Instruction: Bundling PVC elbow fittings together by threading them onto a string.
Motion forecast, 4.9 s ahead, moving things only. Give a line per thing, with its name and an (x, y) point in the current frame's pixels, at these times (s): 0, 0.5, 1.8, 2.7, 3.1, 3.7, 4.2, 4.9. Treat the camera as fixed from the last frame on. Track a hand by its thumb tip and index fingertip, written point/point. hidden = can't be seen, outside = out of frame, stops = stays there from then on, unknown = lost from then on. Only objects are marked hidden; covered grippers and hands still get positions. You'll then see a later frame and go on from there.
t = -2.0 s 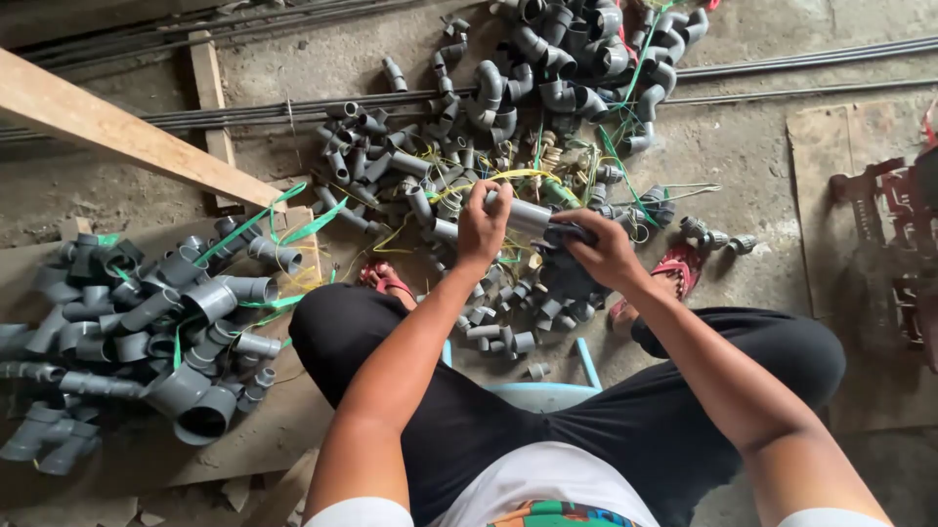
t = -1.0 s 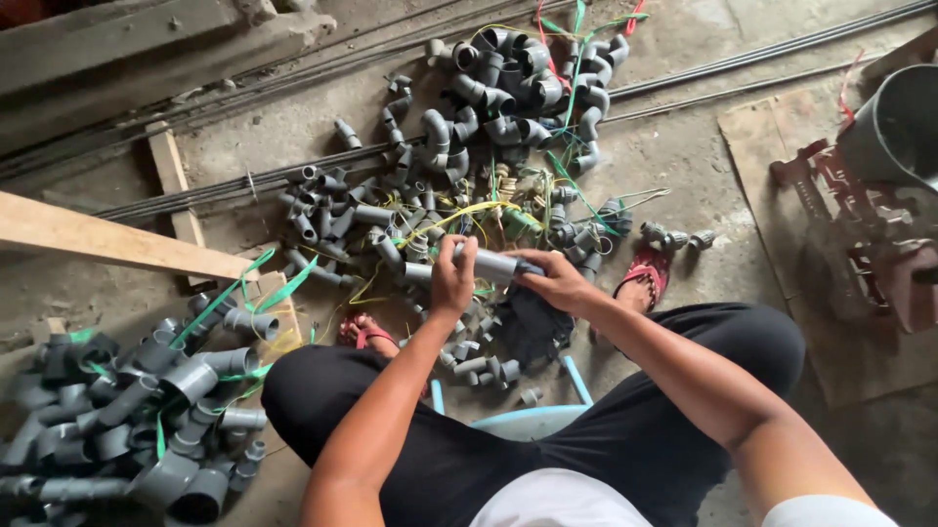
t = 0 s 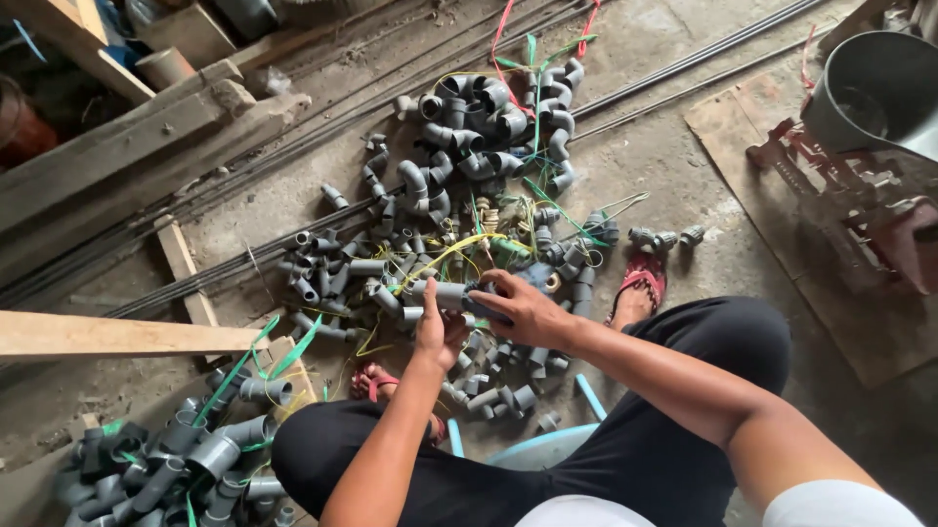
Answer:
gray straight PVC coupling: (444, 294) (464, 285) (458, 280) (446, 282) (455, 280) (435, 274) (463, 296) (479, 317)
dark blue cloth rag: (498, 305) (513, 332) (503, 331) (489, 308) (504, 323) (518, 283) (501, 296) (520, 323)
left hand: (429, 278)/(449, 314) (475, 274)/(473, 280) (452, 276)/(450, 276) (441, 279)/(446, 283) (452, 274)/(447, 266) (456, 278)/(428, 263) (479, 310)/(462, 280) (498, 332)/(477, 305)
right hand: (488, 316)/(471, 293) (505, 286)/(497, 283) (492, 290)/(498, 295) (489, 307)/(469, 289) (502, 288)/(505, 260) (529, 258)/(520, 236) (525, 302)/(488, 271) (500, 326)/(495, 297)

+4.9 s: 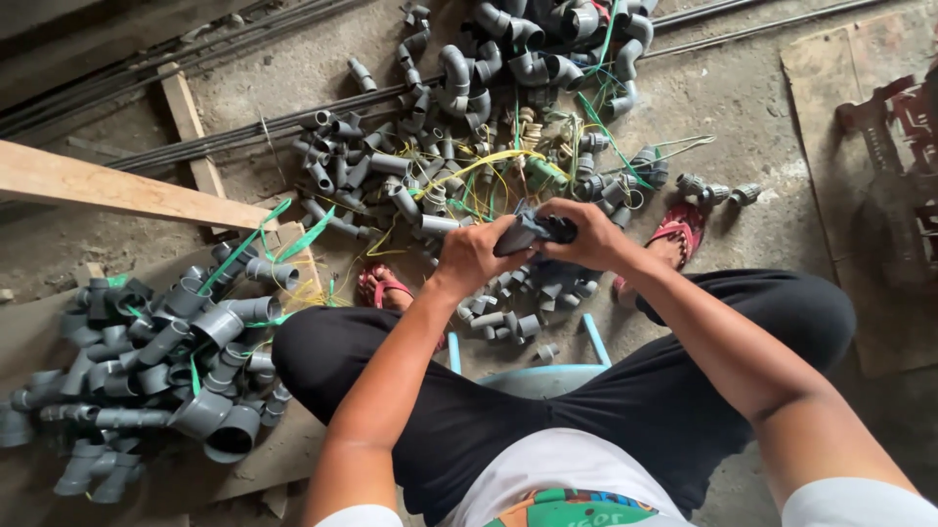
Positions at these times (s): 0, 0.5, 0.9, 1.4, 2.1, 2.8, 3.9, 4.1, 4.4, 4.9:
gray straight PVC coupling: (513, 237) (493, 200) (501, 210) (492, 216) (502, 224) (501, 220) (485, 208) (497, 201) (496, 201) (512, 206)
dark blue cloth rag: (555, 252) (556, 239) (551, 244) (553, 246) (547, 257) (555, 255) (526, 226) (547, 220) (551, 213) (560, 251)
left hand: (531, 256)/(514, 224) (464, 183)/(480, 193) (478, 189)/(491, 202) (476, 191)/(474, 198) (476, 199)/(486, 214) (472, 198)/(484, 206) (465, 185)/(467, 198) (472, 182)/(473, 192) (480, 189)/(475, 179) (499, 210)/(479, 182)
right hand: (533, 251)/(535, 219) (557, 212)/(553, 204) (545, 215)/(536, 194) (539, 225)/(541, 190) (530, 226)/(535, 197) (536, 231)/(533, 197) (537, 231)/(530, 192) (541, 216)/(544, 189) (548, 209)/(544, 195) (554, 211)/(550, 210)

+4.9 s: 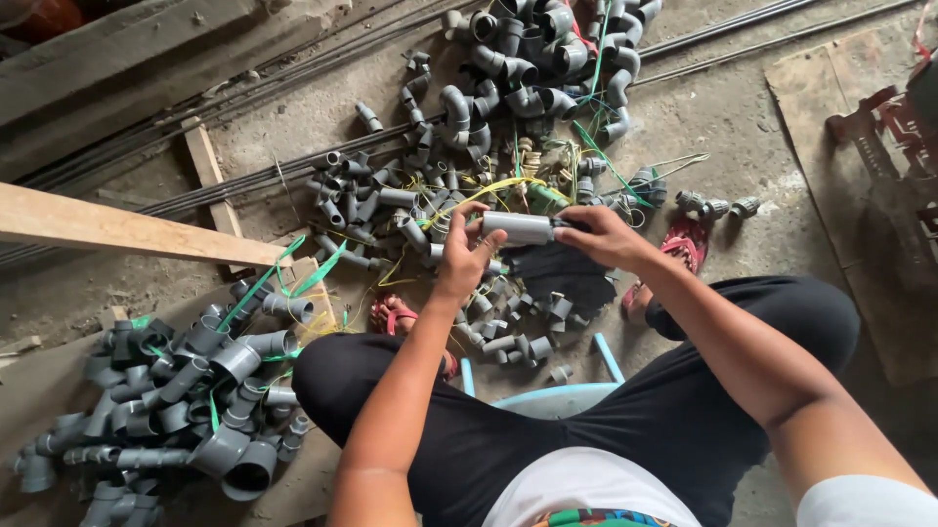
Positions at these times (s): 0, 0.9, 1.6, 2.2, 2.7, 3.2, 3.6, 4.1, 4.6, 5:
gray straight PVC coupling: (516, 228) (494, 226) (490, 239) (486, 232) (491, 230) (518, 233) (513, 235) (528, 241) (506, 233) (510, 234)
dark blue cloth rag: (564, 269) (532, 245) (525, 251) (543, 243) (555, 258) (591, 275) (585, 276) (593, 265) (565, 269) (556, 238)
left hand: (504, 232)/(483, 208) (472, 213)/(478, 208) (484, 223)/(475, 228) (465, 216)/(476, 238) (474, 214)/(477, 227) (515, 245)/(502, 207) (493, 222)/(498, 214) (525, 254)/(523, 226) (479, 219)/(482, 227) (496, 226)/(494, 218)
right hand: (556, 232)/(553, 231) (544, 246)/(530, 226) (533, 257)/(534, 236) (542, 217)/(550, 196) (541, 255)/(534, 223) (562, 225)/(556, 226) (554, 236)/(549, 237) (566, 227)/(564, 213) (555, 236)/(545, 227) (545, 262)/(543, 219)

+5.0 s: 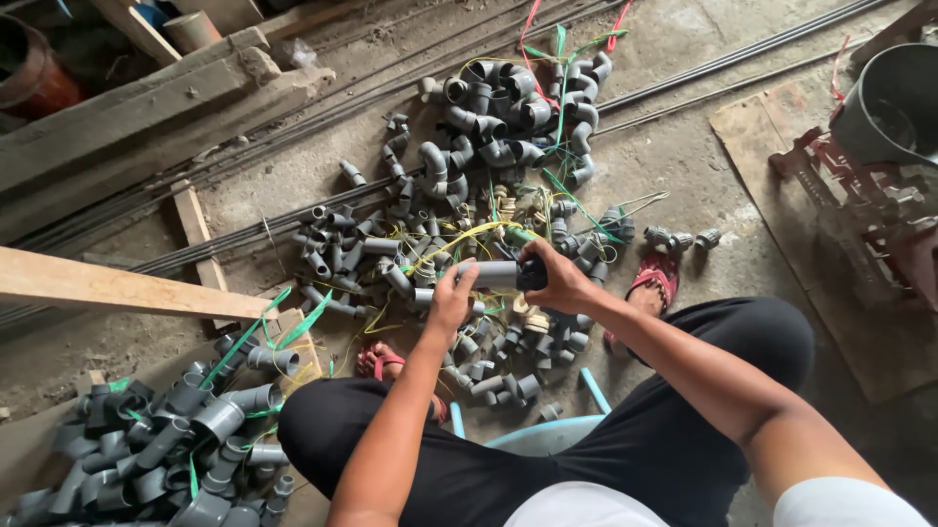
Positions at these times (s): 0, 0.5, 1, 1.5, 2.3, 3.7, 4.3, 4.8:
gray straight PVC coupling: (490, 274) (487, 268) (482, 272) (495, 272) (500, 273) (494, 266) (483, 251) (498, 279)
dark blue cloth rag: (533, 275) (535, 269) (518, 263) (564, 309) (570, 305) (543, 261) (569, 250) (517, 237)
left hand: (476, 267)/(474, 260) (474, 267)/(465, 261) (458, 263)/(461, 275) (491, 282)/(479, 259) (498, 285)/(492, 256) (471, 267)/(480, 264) (472, 269)/(457, 247) (497, 294)/(483, 269)
right hand: (525, 299)/(520, 258) (528, 285)/(519, 265) (525, 276)/(516, 257) (531, 271)/(529, 260) (535, 265)/(537, 259) (532, 272)/(529, 249) (574, 221)/(576, 208) (521, 260)/(518, 241)

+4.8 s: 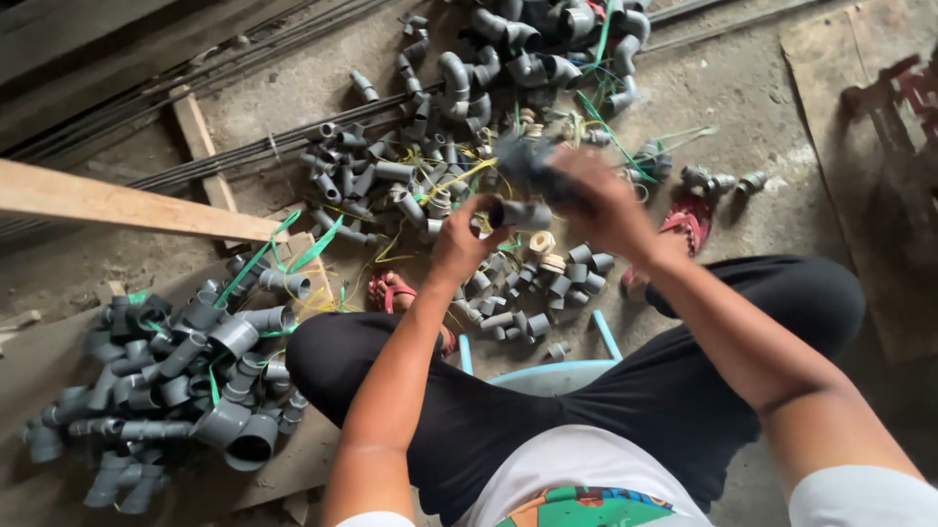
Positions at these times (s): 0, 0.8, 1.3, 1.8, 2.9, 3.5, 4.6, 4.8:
gray straight PVC coupling: (516, 215) (529, 220) (588, 157) (579, 170) (513, 210) (483, 243) hidden hidden
dark blue cloth rag: (542, 170) (570, 245) (580, 236) stops
left hand: (514, 231)/(500, 203) (492, 234)/(489, 186) (499, 209)/(506, 218) (512, 222)/(509, 231) (509, 235)/(508, 191) (528, 255)/(525, 257) (447, 205)/(466, 215) (436, 201)/(457, 227)
right hand: (544, 196)/(542, 175) (539, 244)/(528, 215) (598, 150)/(615, 128) (589, 157)/(590, 163) (559, 207)/(555, 214) (662, 208)/(646, 215) (617, 164)/(626, 145) (594, 190)/(596, 159)

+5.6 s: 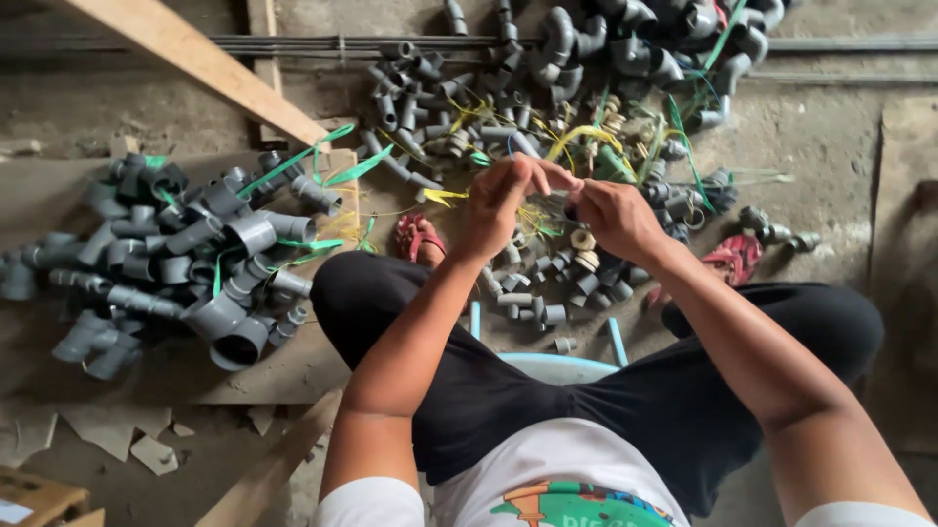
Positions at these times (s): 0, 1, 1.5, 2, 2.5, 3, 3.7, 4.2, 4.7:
gray PVC couplings on a blue string: (506, 142) (315, 209) (94, 231) (8, 273) (136, 267) (186, 263) (181, 292) stops
left hand: (530, 160)/(556, 195) (198, 270)/(259, 274) (139, 294)/(146, 266) (209, 285)/(187, 291) (208, 210)/(208, 195) (273, 179)/(271, 162) (333, 153)/(331, 133) (363, 137)/(353, 119) (489, 123)/(485, 109)
right hand: (573, 198)/(579, 210) (266, 186)/(345, 199) unknown

